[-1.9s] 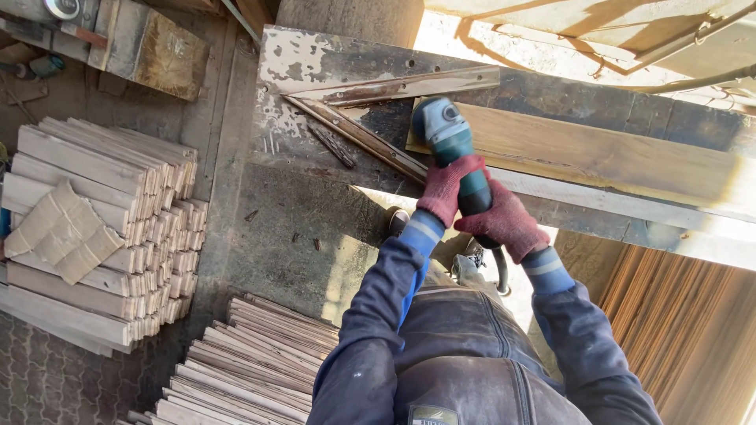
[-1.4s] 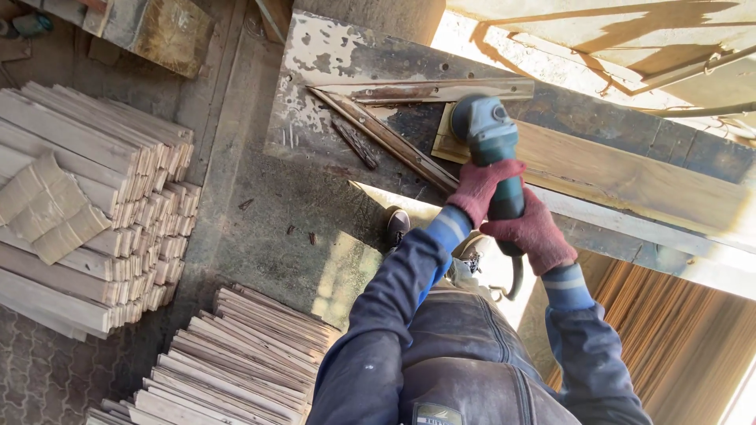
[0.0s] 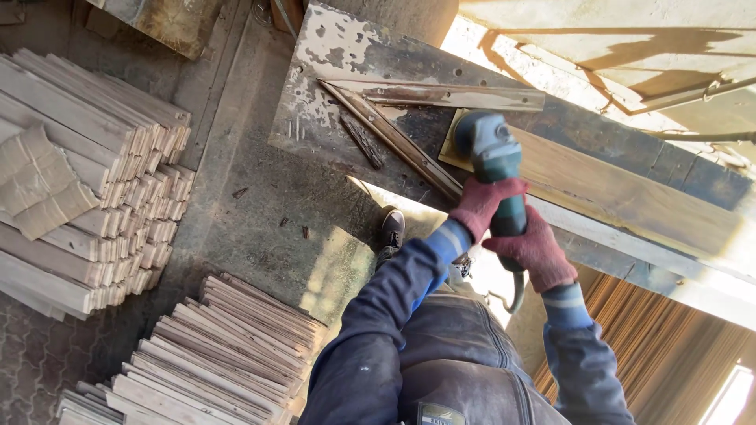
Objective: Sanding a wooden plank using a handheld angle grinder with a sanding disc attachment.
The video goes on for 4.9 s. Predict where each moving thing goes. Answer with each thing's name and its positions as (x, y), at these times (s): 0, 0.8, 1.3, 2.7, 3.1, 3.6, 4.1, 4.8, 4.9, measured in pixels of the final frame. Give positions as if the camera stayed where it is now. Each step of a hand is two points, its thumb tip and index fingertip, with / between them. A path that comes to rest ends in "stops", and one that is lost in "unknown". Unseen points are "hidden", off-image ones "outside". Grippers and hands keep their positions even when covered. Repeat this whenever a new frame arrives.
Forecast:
teal and silver angle grinder: (500, 177) (493, 178) (609, 226) (570, 209) (747, 296) (710, 275) (544, 197) (538, 204) (589, 227)
left hand: (531, 187)/(514, 178) (526, 183)/(504, 175) (635, 245)/(623, 227) (585, 223)/(558, 205) outside/(738, 292) (735, 296)/(705, 272) (567, 209)/(549, 192) (555, 208)/(529, 195) (608, 237)/(579, 218)
right hand: (472, 247)/(499, 223) (470, 248)/(496, 221) (568, 274)/(581, 260) (536, 253)/(562, 237) (700, 314)/(721, 313) (662, 309)/(682, 295) (505, 248)/(523, 232) (508, 252)/(528, 229) (555, 270)/(576, 252)

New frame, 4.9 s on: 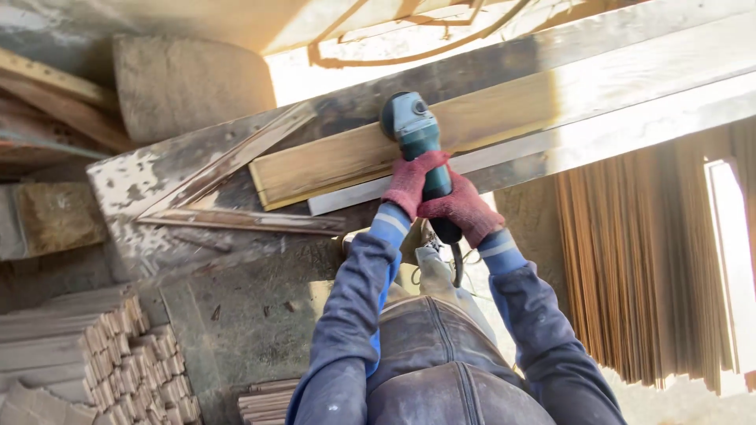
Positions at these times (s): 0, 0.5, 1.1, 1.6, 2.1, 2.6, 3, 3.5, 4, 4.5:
teal and silver angle grinder: (424, 157) (639, 128) (531, 163) (381, 201) (373, 189) (490, 156) (501, 151) (420, 175) (487, 153) (567, 129)
left hand: (449, 153)/(429, 149) (675, 136)/(647, 124) (558, 165)/(534, 156) (407, 196)/(392, 190) (394, 178)/(381, 176) (522, 154)/(500, 151) (529, 149)/(506, 140) (448, 166)/(420, 173) (518, 154)/(493, 147) (602, 128)/(576, 118)
right hand: (409, 215)/(423, 186) (606, 185)/(621, 163) (512, 220)/(524, 194) (380, 267)/(387, 232) (379, 250)/(383, 216) (483, 216)/(492, 193) (490, 209)/(501, 180) (434, 236)/(434, 198) (476, 217)/(485, 185) (545, 187)/(555, 167)

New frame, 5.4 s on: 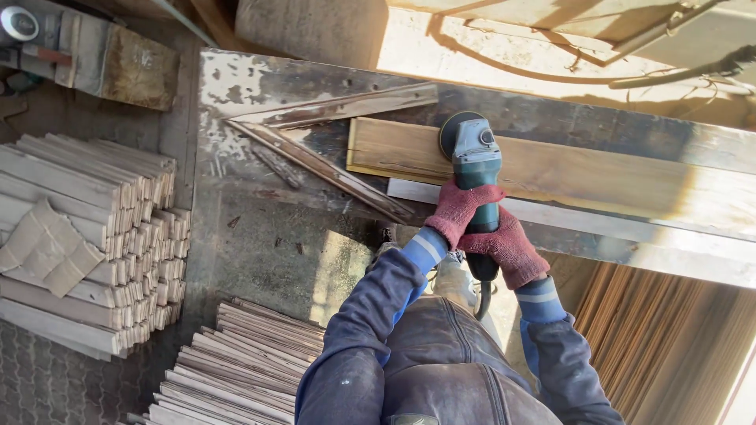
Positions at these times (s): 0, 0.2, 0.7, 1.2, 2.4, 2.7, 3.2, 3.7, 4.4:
teal and silver angle grinder: (477, 184) (427, 177) (432, 186) (726, 233) (453, 181) (386, 177) (530, 200) (523, 197) (623, 215)
left hand: (506, 193)/(484, 180) (454, 183)/(438, 172) (458, 195)/(442, 182) outside/(735, 228) (483, 184)/(467, 172) (416, 173)/(402, 168) (561, 211)/(544, 194) (551, 199)/(525, 190) (663, 230)/(631, 208)
right hand: (444, 247)/(463, 219) (401, 241)/(420, 212) (408, 247)/(427, 217) (666, 277)/(685, 260) (430, 246)/(445, 217) (382, 242)/(392, 206) (494, 263)/(512, 236) (503, 260)/(514, 224) (583, 279)/(601, 246)

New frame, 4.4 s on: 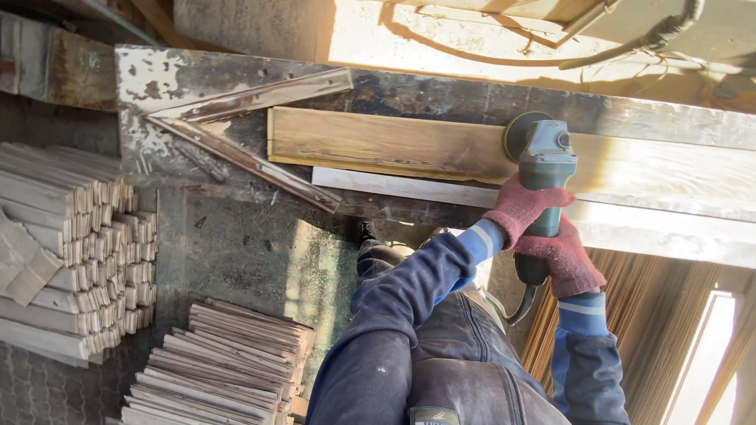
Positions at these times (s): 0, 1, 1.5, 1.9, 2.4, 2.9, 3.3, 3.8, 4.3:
teal and silver angle grinder: (542, 187) (302, 177) (298, 180) (320, 180) (362, 189) (337, 172) (504, 185) (664, 209) (559, 190)
left hand: (576, 199)/(553, 181) (321, 171)/(318, 166) (320, 177)/(317, 172) (344, 176)/(340, 173) (390, 185)/(383, 178) (362, 170)/(354, 164) (535, 193)/(515, 178) (694, 225)/(670, 205) (590, 201)/(566, 185)
right hand: (505, 250)/(524, 218) (303, 243)/(315, 208) (296, 248)/(309, 210) (307, 250)/(321, 212) (344, 256)/(359, 225) (326, 237)/(343, 203) (468, 241)/(488, 215) (613, 253)/(634, 232) (519, 245)/(538, 219)

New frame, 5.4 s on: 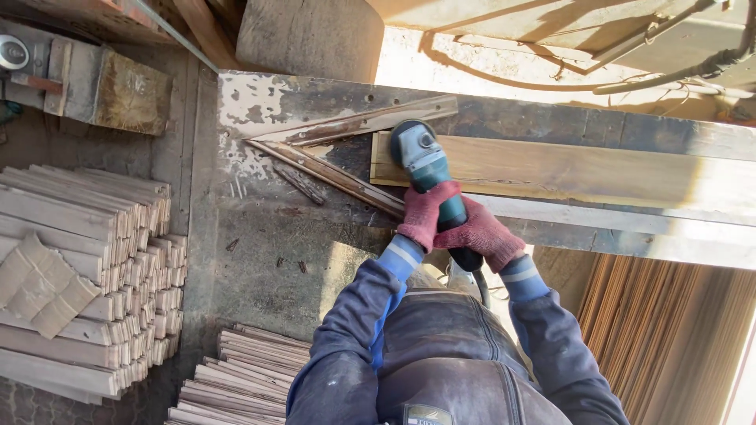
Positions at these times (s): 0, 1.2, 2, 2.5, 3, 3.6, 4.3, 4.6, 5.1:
teal and silver angle grinder: (435, 185) (427, 186) outside (688, 214) (498, 203) (439, 191) (746, 241) (705, 239) (518, 215)
left hand: (460, 182)/(442, 178) (449, 183)/(410, 184) outside (730, 226)/(688, 210) (529, 209)/(503, 198) (463, 186)/(422, 185) outside/(742, 238) (752, 254)/(708, 236) (549, 224)/(525, 210)
right hand: (426, 247)/(434, 211) (428, 248)/(436, 206) (734, 260)/(748, 242) (653, 264)/(665, 241) (478, 266)/(489, 239) (440, 252)/(448, 211) (706, 288)/(717, 269) (669, 290)/(680, 269) (493, 277)/(506, 249)

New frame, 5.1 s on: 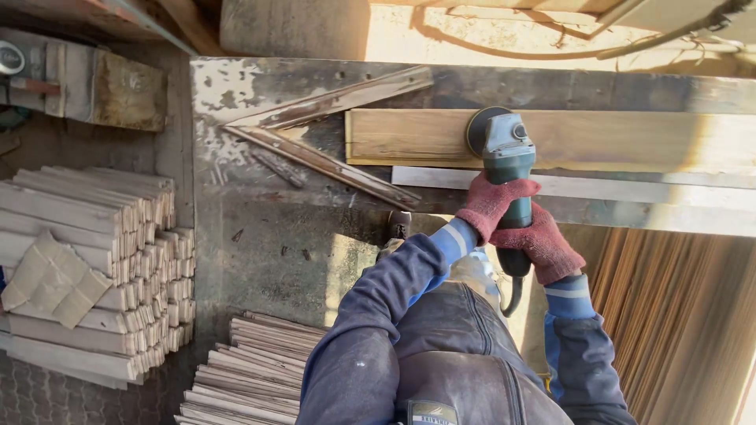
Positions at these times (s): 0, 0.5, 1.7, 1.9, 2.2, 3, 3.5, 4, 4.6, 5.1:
teal and silver angle grinder: (509, 179) (398, 181) (657, 202) (560, 188) (451, 174) outside (678, 188) (663, 206) (589, 190) (553, 197)
left hand: (542, 187)/(520, 175) (418, 177)/(403, 174) (688, 215)/(660, 196) (589, 198)/(565, 181) (477, 170)/(456, 165) outside (731, 201)/(684, 185) (704, 223)/(674, 202) (629, 206)/(594, 193) (597, 205)/(566, 198)
right hand: (481, 243)/(497, 214) (390, 246)/(404, 206) (617, 260)/(636, 235) (538, 255)/(553, 222) (439, 236)/(450, 198) (718, 229)/(732, 214) (638, 246)/(656, 221) (616, 261)/(635, 241) (565, 251)/(582, 221) (533, 260)/(544, 229)

